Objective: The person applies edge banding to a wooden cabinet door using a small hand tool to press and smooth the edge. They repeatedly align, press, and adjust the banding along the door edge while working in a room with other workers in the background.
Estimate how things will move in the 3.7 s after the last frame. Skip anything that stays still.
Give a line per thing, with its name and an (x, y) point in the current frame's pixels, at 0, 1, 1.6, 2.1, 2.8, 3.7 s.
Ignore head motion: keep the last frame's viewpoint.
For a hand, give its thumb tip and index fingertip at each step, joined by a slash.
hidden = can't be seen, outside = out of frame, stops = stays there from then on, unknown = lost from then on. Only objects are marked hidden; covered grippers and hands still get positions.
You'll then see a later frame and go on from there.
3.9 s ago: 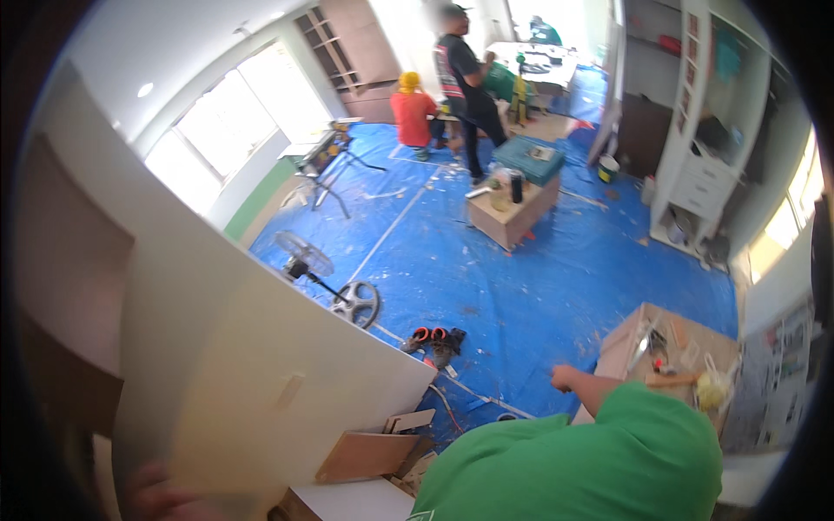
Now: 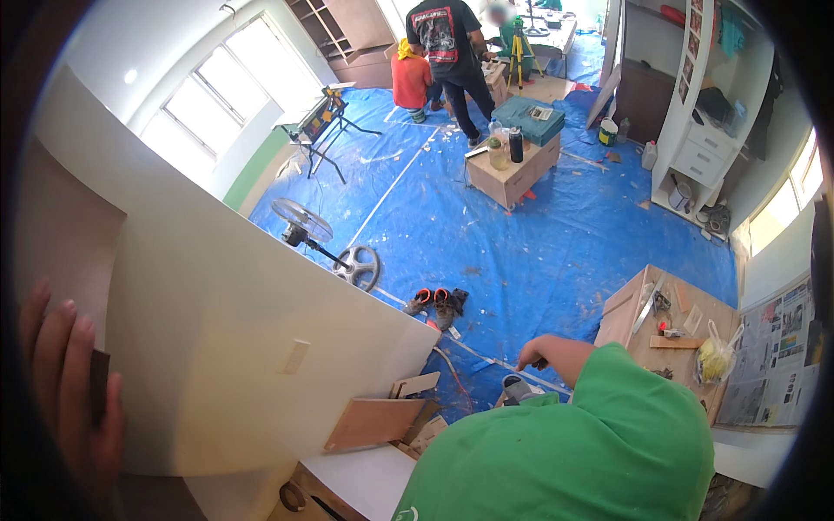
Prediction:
thin dark metal blade: (540, 363) hidden hidden hidden (193, 397) (120, 427)
left hand: (79, 386)/(65, 327) (94, 369)/(76, 341) (89, 369)/(71, 343) (88, 368)/(69, 344) (76, 428)/(44, 327) (126, 464)/(90, 440)
right hand: (513, 370)/(520, 363) (450, 399)/(464, 391) (495, 390)/(509, 385) (480, 387)/(496, 388) (189, 401)/(171, 360) (121, 462)/(109, 402)

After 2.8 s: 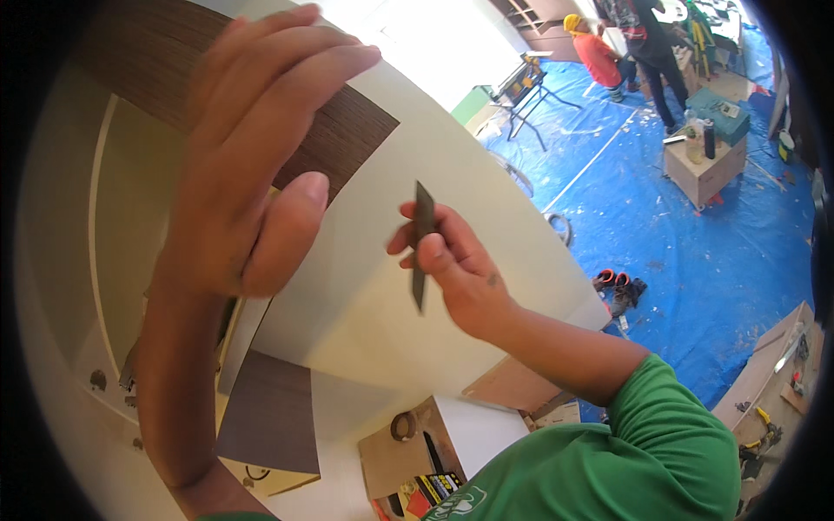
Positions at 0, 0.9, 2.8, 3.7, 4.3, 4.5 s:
thin dark metal blade: (422, 245) (326, 242) (715, 371) (685, 332) (362, 254) (341, 261)
left hand: (308, 171)/(355, 53) (305, 282)/(282, 233) unknown
right hand: (423, 241)/(407, 211) (306, 270)/(321, 221) (709, 372)/(708, 376) (679, 303)/(675, 320) (361, 237)/(358, 198) (336, 253)/(346, 192)

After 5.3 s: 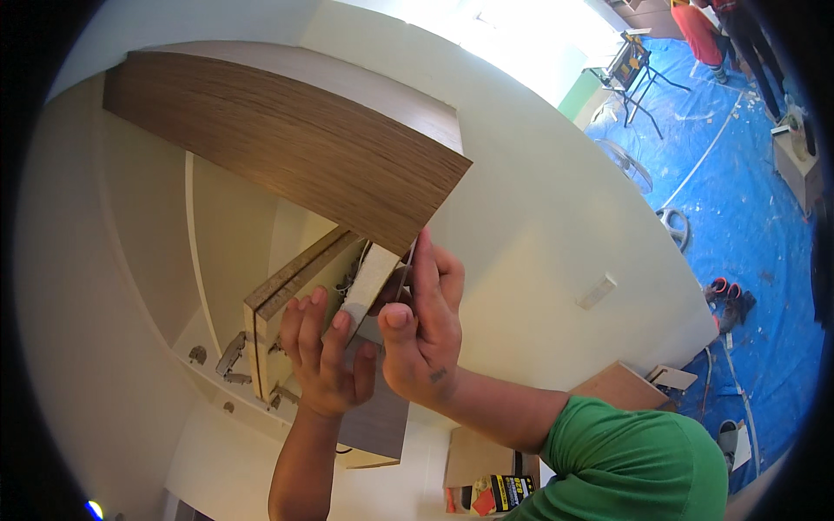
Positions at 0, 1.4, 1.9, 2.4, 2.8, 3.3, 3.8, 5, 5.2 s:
thin dark metal blade: (405, 276) (394, 297) (411, 262) (411, 257) (416, 250) (423, 245) (426, 241) (435, 231) (450, 211)
left hand: (360, 342)/(341, 309) (354, 333)/(338, 304) (397, 323)/(393, 273) (387, 311)/(407, 269) (388, 308)/(412, 264) (391, 310)/(412, 267) (388, 305)/(414, 259) (396, 298)/(424, 247) (406, 283)/(438, 228)
right hand: (380, 305)/(424, 230) (395, 277)/(429, 203) (396, 289)/(427, 211) (402, 292)/(415, 220) (402, 290)/(424, 214) (407, 291)/(418, 224) (410, 279)/(403, 239) (421, 267)/(408, 245) (433, 249)/(430, 216)

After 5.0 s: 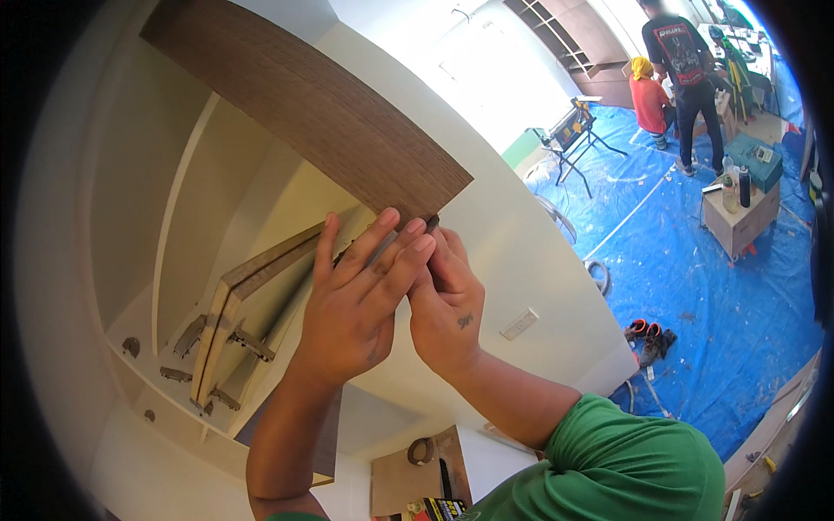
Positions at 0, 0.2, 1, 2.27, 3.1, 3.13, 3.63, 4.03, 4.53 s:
thin dark metal blade: (430, 228) (443, 215) (417, 247) (421, 241) (425, 244) (426, 244) (431, 230) (430, 230) (436, 226)
left hand: (388, 280)/(428, 234) (399, 267)/(440, 221) (386, 299)/(417, 260) (385, 292)/(419, 253) (389, 298)/(423, 256) (389, 296)/(423, 254) (387, 280)/(427, 237) (386, 286)/(426, 243) (386, 281)/(430, 232)
right hand: (412, 256)/(402, 238) (421, 244)/(419, 220) (396, 290)/(414, 228) (400, 278)/(418, 224) (403, 283)/(423, 226) (404, 281)/(423, 224) (404, 266)/(424, 209) (405, 270)/(428, 213) (407, 262)/(425, 209)

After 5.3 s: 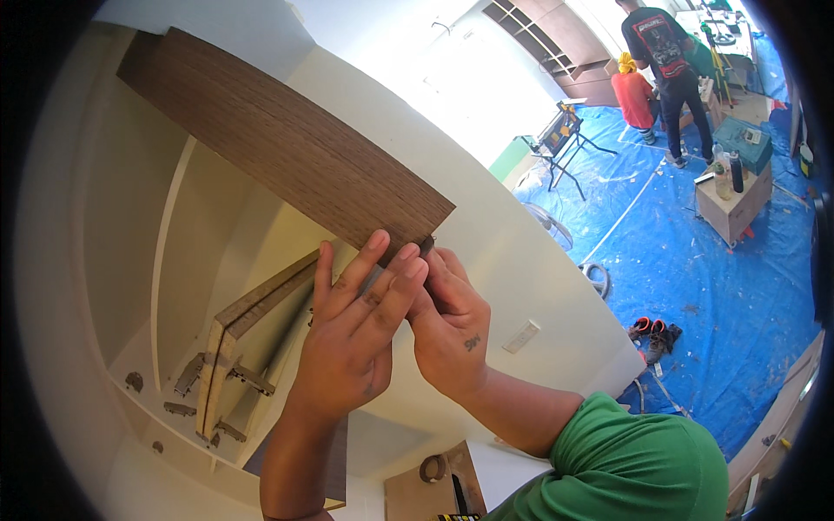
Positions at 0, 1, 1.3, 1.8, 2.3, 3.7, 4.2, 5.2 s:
thin dark metal blade: (425, 249) (433, 239) (434, 237) (430, 272) (433, 237) (445, 214) (547, 281) hidden
right hand: (398, 287)/(413, 236) (406, 277)/(422, 225) (410, 272)/(418, 226) (424, 253)/(413, 225) (417, 261)/(416, 223) (437, 235)/(432, 204) (551, 244)/(532, 229) (707, 405)/(715, 405)

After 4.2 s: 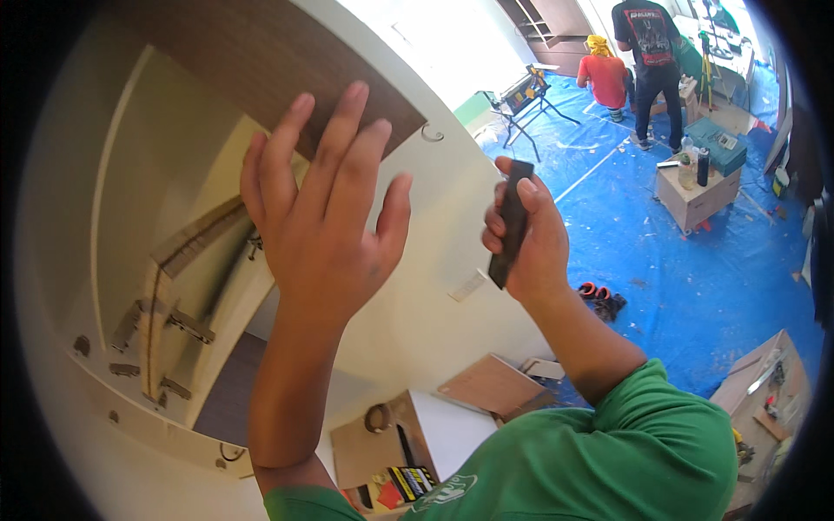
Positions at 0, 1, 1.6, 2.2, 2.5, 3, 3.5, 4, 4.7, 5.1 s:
thin dark metal blade: (511, 224) hidden (629, 366) (550, 348) (459, 278) (386, 250) (346, 244) (349, 231) (346, 217) (340, 219)
left hand: (381, 173)/(376, 129) (396, 114)/(401, 97) (411, 117)/(380, 104) (410, 93)/(377, 88) (386, 88)/(373, 64) (338, 199)/(319, 143) (332, 216)/(318, 182) (338, 236)/(332, 206) (333, 215)/(343, 189) (337, 208)/(349, 174)
right hand: (519, 186)/(498, 169) (652, 377)/(660, 378) (628, 377)/(634, 372) (562, 348)/(563, 346) (462, 280)/(451, 263) (385, 221)/(368, 185) (350, 201)/(348, 186) (355, 196)/(346, 194) (353, 186)/(338, 200) (361, 174)/(341, 205)

